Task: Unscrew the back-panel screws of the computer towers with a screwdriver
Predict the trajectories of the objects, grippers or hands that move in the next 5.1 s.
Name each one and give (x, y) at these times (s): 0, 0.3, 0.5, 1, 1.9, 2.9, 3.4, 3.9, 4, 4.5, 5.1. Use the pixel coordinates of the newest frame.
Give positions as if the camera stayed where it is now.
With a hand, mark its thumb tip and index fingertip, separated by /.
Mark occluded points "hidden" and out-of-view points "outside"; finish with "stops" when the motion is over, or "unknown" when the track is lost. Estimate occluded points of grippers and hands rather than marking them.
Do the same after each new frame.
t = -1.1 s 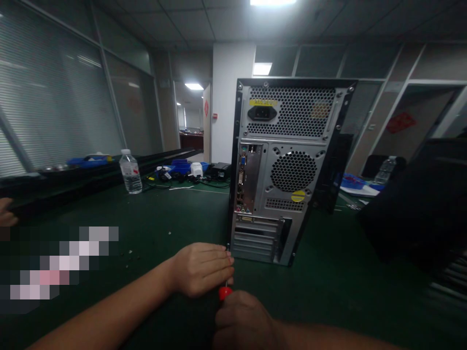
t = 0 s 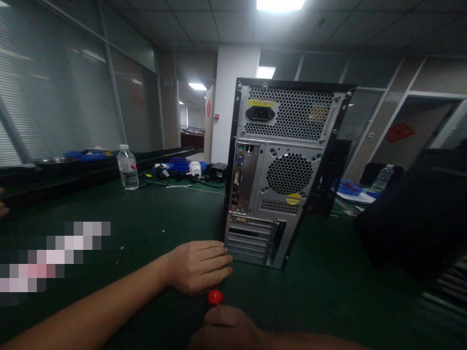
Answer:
red and black screwdriver: (215, 298) (215, 299) (216, 301) (200, 302) (212, 296) (201, 300) (205, 297) (209, 294) (210, 293) (217, 301) (214, 299)
left hand: (222, 283)/(231, 270) (225, 274)/(238, 261) (226, 270)/(233, 260) (224, 272)/(233, 259) (224, 278)/(232, 261) (225, 281)/(233, 263) (226, 283)/(234, 260) (228, 277)/(239, 253) (227, 277)/(239, 253) (224, 291)/(235, 271) (226, 292)/(240, 269)

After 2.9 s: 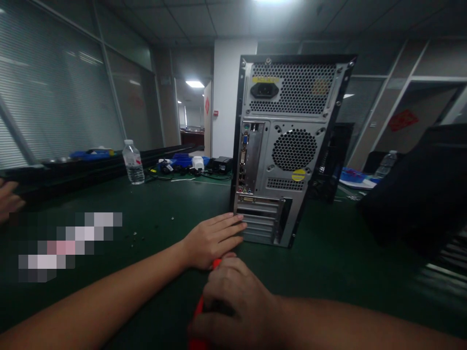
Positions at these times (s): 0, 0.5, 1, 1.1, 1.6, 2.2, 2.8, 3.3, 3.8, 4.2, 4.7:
red and black screwdriver: (217, 265) (220, 263) (223, 262) (224, 261) (233, 264) (228, 269) (227, 267) (225, 266) (223, 267) (225, 265) (217, 276)
left hand: (237, 255)/(243, 240) (238, 257)/(244, 238) (239, 252)/(248, 230) (238, 251)/(248, 230) (236, 262)/(246, 246) (238, 264)/(250, 244) (238, 252)/(247, 238) (237, 251)/(245, 236) (234, 249)/(244, 236) (235, 249)/(245, 236) (235, 245)/(245, 236)

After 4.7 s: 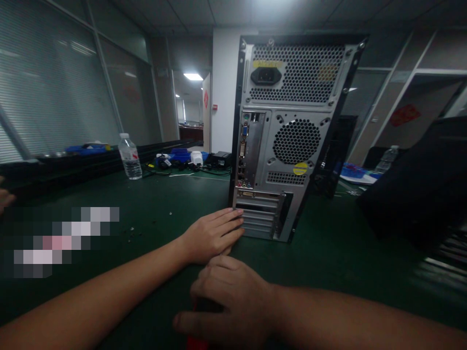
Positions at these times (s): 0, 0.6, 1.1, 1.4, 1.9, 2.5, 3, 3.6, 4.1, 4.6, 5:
red and black screwdriver: (215, 272) (224, 261) (225, 260) (218, 260) (228, 254) (220, 256) (221, 263) (224, 258) (221, 258) (222, 258) (228, 256)
left hand: (234, 240)/(244, 231) (232, 251)/(241, 244) (234, 258)/(245, 241) (228, 254)/(237, 233) (231, 240)/(224, 236) (229, 237)/(227, 236) (228, 242)/(233, 237) (225, 243)/(235, 238) (228, 239)/(232, 237) (226, 243)/(234, 238) (231, 240)/(231, 237)
right hand: (191, 348)/(181, 320) outside/(216, 308) outside/(187, 339) (196, 347)/(186, 331) (190, 344)/(207, 319) outside/(182, 317) (210, 335)/(213, 323) outside/(187, 326) outside/(188, 328) outside/(188, 335) (211, 333)/(203, 317)

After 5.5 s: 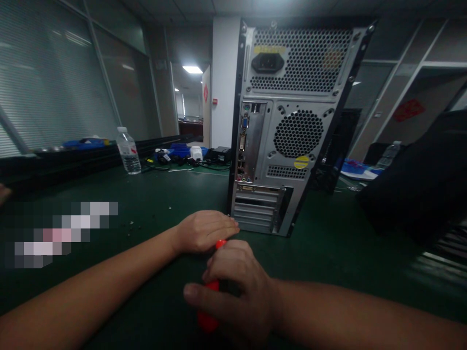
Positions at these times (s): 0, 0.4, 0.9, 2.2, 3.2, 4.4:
red and black screwdriver: (220, 245) (227, 246) (220, 245) (228, 247) (225, 253) (228, 256)
right hand: (216, 320)/(189, 294) (216, 314)/(210, 301) (233, 332)/(198, 298) (215, 346)/(206, 313) (196, 349)/(196, 328) outside/(196, 329)

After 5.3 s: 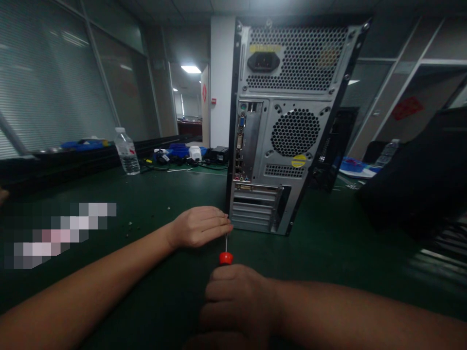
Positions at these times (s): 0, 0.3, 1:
right hand: outside/(200, 324) outside outside

